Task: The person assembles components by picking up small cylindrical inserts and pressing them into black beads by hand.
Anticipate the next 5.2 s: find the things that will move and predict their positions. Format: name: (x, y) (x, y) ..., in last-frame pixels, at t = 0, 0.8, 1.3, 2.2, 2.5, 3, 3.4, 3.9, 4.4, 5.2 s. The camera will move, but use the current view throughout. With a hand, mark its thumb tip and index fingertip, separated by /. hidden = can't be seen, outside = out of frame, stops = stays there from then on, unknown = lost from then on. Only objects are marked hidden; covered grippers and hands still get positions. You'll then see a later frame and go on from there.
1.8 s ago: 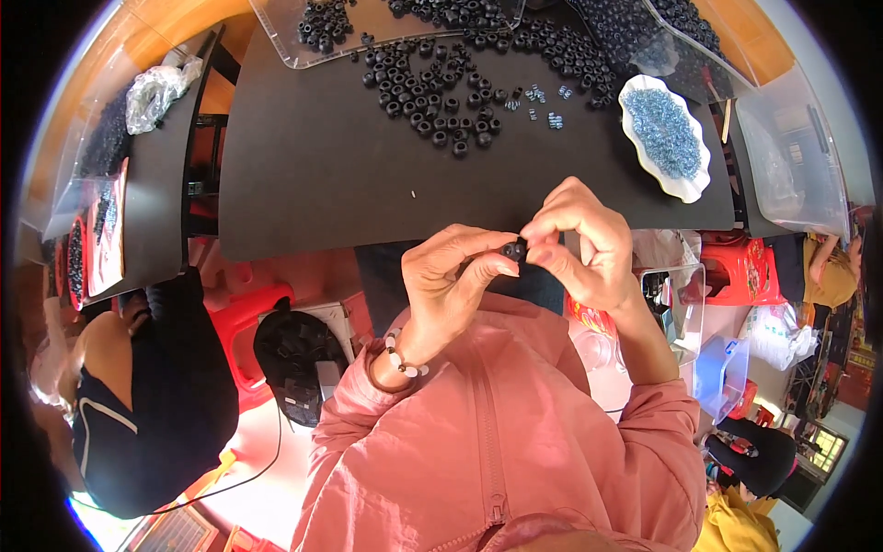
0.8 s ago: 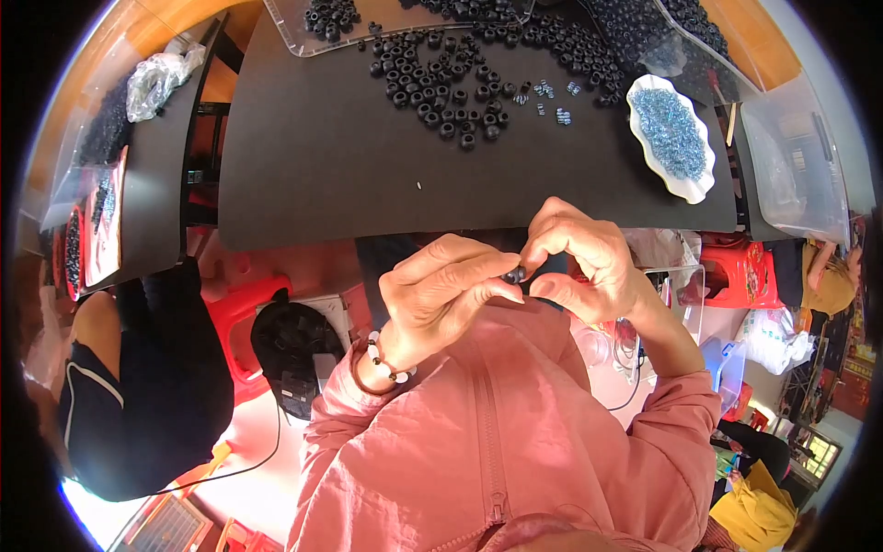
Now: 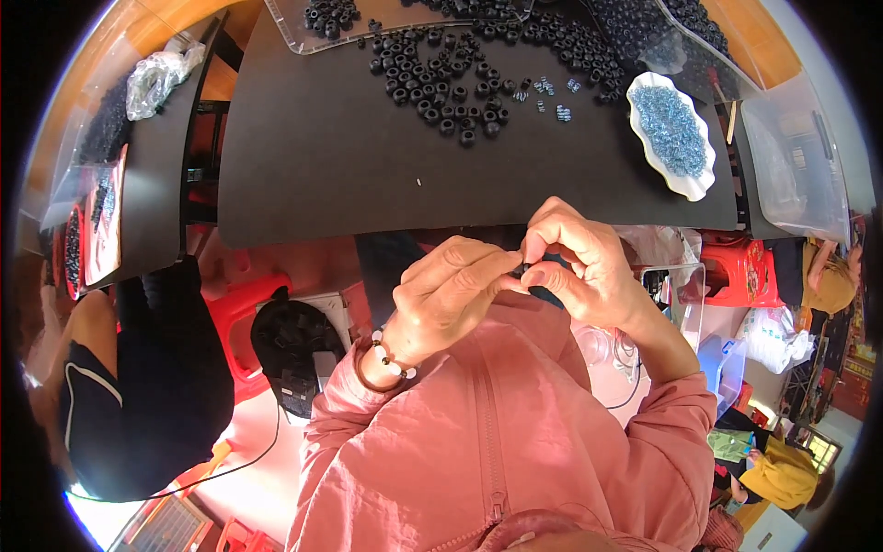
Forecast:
black bead: (521, 268) (516, 265) (517, 269) (510, 261) (508, 260) (510, 265) (512, 267) (509, 262) (509, 252) hidden
left hand: (506, 273)/(513, 256) (508, 272)/(510, 252) (509, 277)/(510, 255) (501, 269)/(503, 247) (500, 267)/(503, 244) (510, 276)/(505, 250) (513, 280)/(508, 256) (505, 274)/(500, 248) (508, 266)/(500, 240) (521, 257)/(528, 233)
right hand: (521, 277)/(536, 259) (524, 280)/(533, 255) (515, 276)/(534, 260) (526, 241)/(529, 277) (554, 225)/(528, 275) (517, 271)/(529, 261) (520, 270)/(534, 262) (547, 231)/(526, 253) (543, 228)/(528, 254) (532, 249)/(536, 256)

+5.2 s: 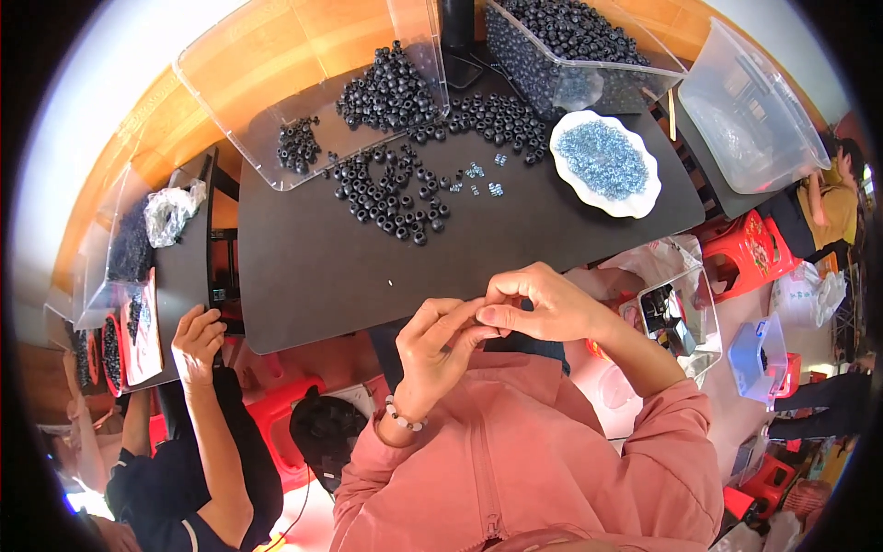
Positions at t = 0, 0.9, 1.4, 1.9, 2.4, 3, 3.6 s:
black bead: hidden hidden hidden (429, 184) (430, 227) (432, 291) (434, 289)
left hand: (485, 323)/(481, 303) (418, 276)/(419, 269) unknown
right hand: (486, 314)/(496, 319) (457, 184)/(450, 169) (452, 188)/(443, 176) (439, 187)/(431, 175) (442, 275)/(424, 262) (512, 199)/(507, 191) (508, 195)/(508, 184)

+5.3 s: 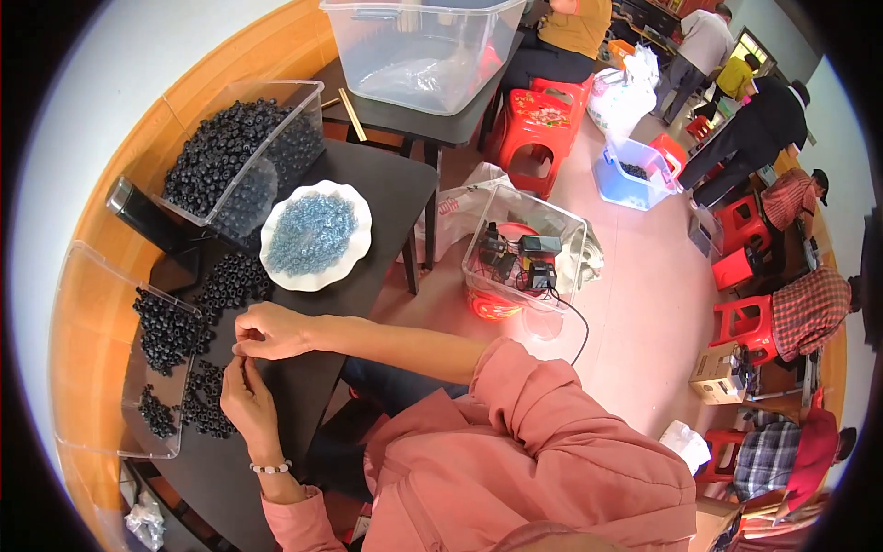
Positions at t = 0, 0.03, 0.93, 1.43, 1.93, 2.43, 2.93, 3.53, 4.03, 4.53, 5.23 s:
small clear blue inserts: hidden hidden hidden hidden hidden hidden hidden (244, 388) (249, 384) (264, 388) (286, 393)
left hand: (247, 361)/(243, 355) (247, 361)/(242, 355) (243, 366)/(249, 371) (227, 375)/(239, 396) (236, 379)/(238, 377) (235, 386)/(252, 389) (244, 394)/(260, 400) (239, 391)/(265, 395) (245, 388)/(272, 393) (258, 394)/(290, 407) (281, 396)/(301, 401)
right hand: (239, 353)/(250, 345) (239, 353)/(249, 345) (237, 357)/(255, 354) (235, 379)/(248, 371) (232, 366)/(252, 368) (224, 379)/(244, 383) (230, 389)/(252, 384) (245, 355)/(256, 358) (248, 341)/(254, 335) (274, 389)/(278, 377) (280, 388)/(288, 383)

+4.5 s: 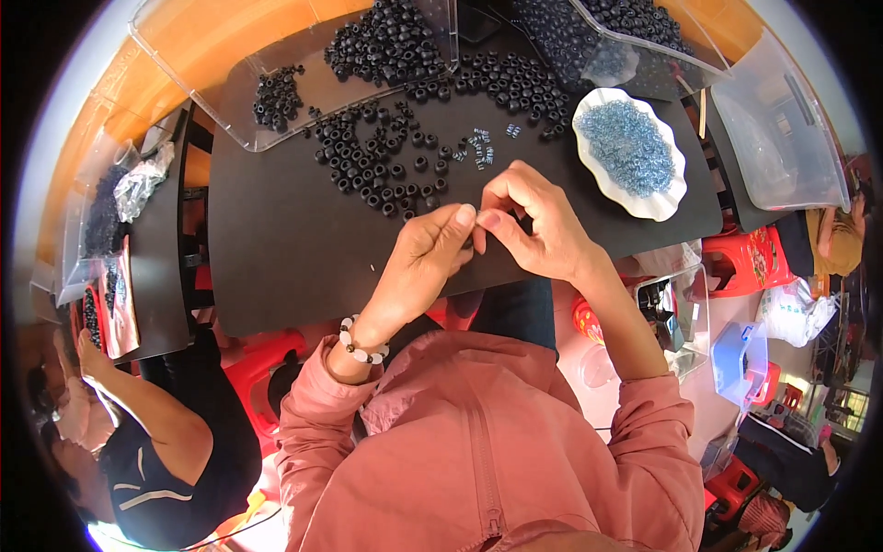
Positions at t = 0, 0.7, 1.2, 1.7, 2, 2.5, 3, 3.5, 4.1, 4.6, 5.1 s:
black bead: hidden hidden hidden (419, 192) (359, 228) (331, 234) (304, 240) (330, 232) hidden hidden hidden
small clear blue inserts: (474, 206) (493, 237) (466, 176) (455, 172) (455, 172) (455, 172) hidden hidden hidden hidden hidden
handful of black beads: (277, 99) (277, 99) (277, 99) (277, 99) (277, 99) (277, 99) (277, 99) (277, 99) (277, 99) (277, 99) (296, 83)
left hand: (463, 206)/(473, 250) (485, 234)/(487, 255) (468, 185)/(450, 192) (435, 191)/(423, 186) (371, 225)/(364, 218) (337, 222)/(337, 206) (289, 246)/(297, 226) (323, 239)/(327, 222) (348, 236)/(354, 226) (366, 232)/(370, 225) (374, 230)/(377, 224)
right hand: (480, 217)/(494, 212) (494, 227)/(500, 229) (506, 166)/(507, 154) (501, 198)/(508, 175) (492, 190)/(510, 183) (452, 234)/(463, 214) (397, 297)/(392, 284) (425, 172)/(433, 166) (362, 73)/(363, 67) (273, 123)/(269, 93) (289, 99)/(296, 80)

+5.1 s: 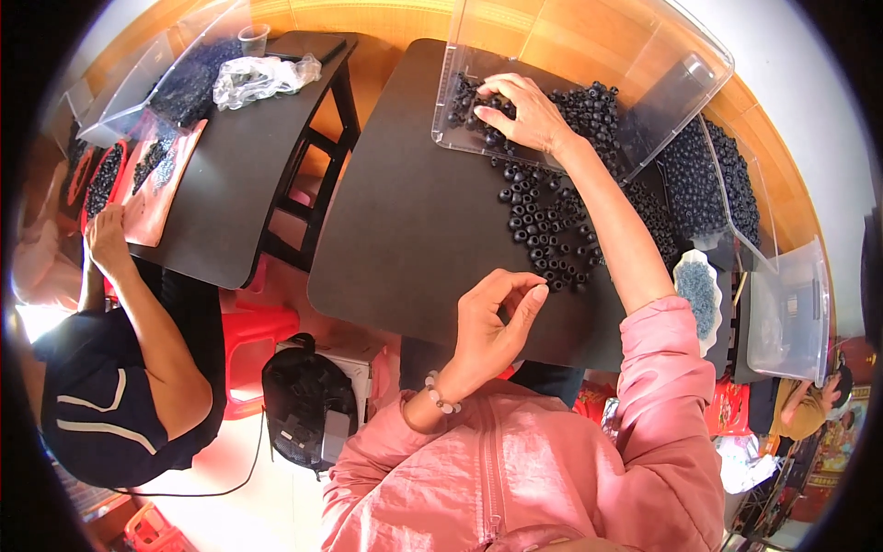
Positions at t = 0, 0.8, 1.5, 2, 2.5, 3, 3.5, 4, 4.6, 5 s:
black bead: hidden hidden hidden hidden (530, 284) (532, 295) (579, 348) (580, 368) (556, 352) (547, 345)
handful of black beads: (494, 108) (552, 172) (539, 191) stops
left hand: (542, 292)/(539, 286) (536, 287)/(532, 280) (532, 289)/(534, 278) (525, 291)/(529, 274) (528, 292)/(532, 276) (530, 302)/(535, 288) (562, 338)/(584, 340) (568, 361)/(585, 355) (553, 351)/(559, 338) (547, 348)/(550, 330)
right hand: (478, 115)/(487, 101) (533, 170)/(541, 165) (609, 185)/(602, 174) (562, 167)/(559, 158) (556, 178)/(551, 170) (620, 242)/(617, 233) (593, 373)/(604, 342) (580, 376)/(589, 361) (621, 290)/(624, 281) (607, 269)/(610, 262)

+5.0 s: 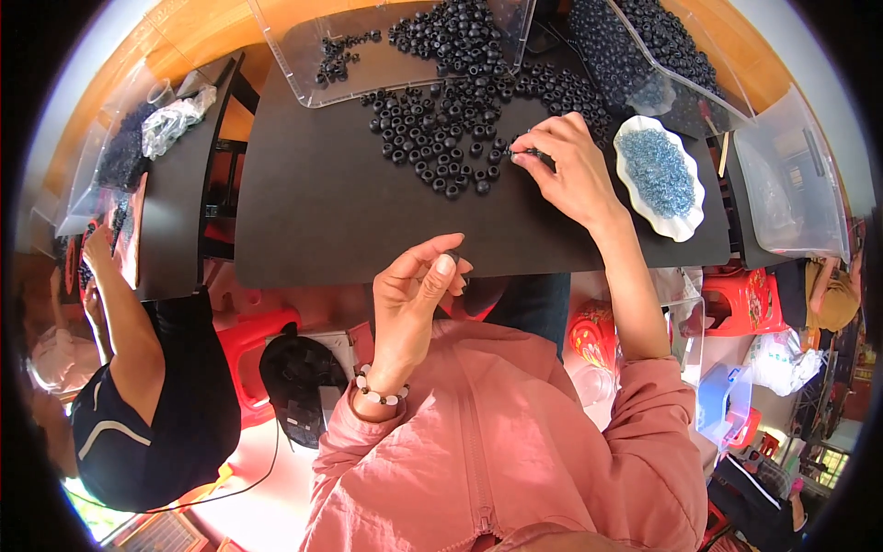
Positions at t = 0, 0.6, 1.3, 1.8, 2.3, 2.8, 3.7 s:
black bead: (451, 257) (466, 262) (483, 277) (476, 281) (456, 237) (439, 222) (444, 229)
small clear blue cylindrical insert: (512, 153) (501, 186) hidden hidden hidden hidden hidden
left hand: (446, 259)/(455, 240) (462, 274)/(463, 248) (487, 287)/(485, 266) (477, 291)/(479, 271) (453, 244)/(457, 227) (433, 227)/(438, 212) (439, 233)/(442, 216)
right hand: (524, 160)/(524, 151) (515, 190)/(519, 185) (497, 278)/(508, 269) (485, 280)/(489, 260) (521, 153)/(520, 147) (512, 139)/(509, 134) (506, 139)/(497, 127)

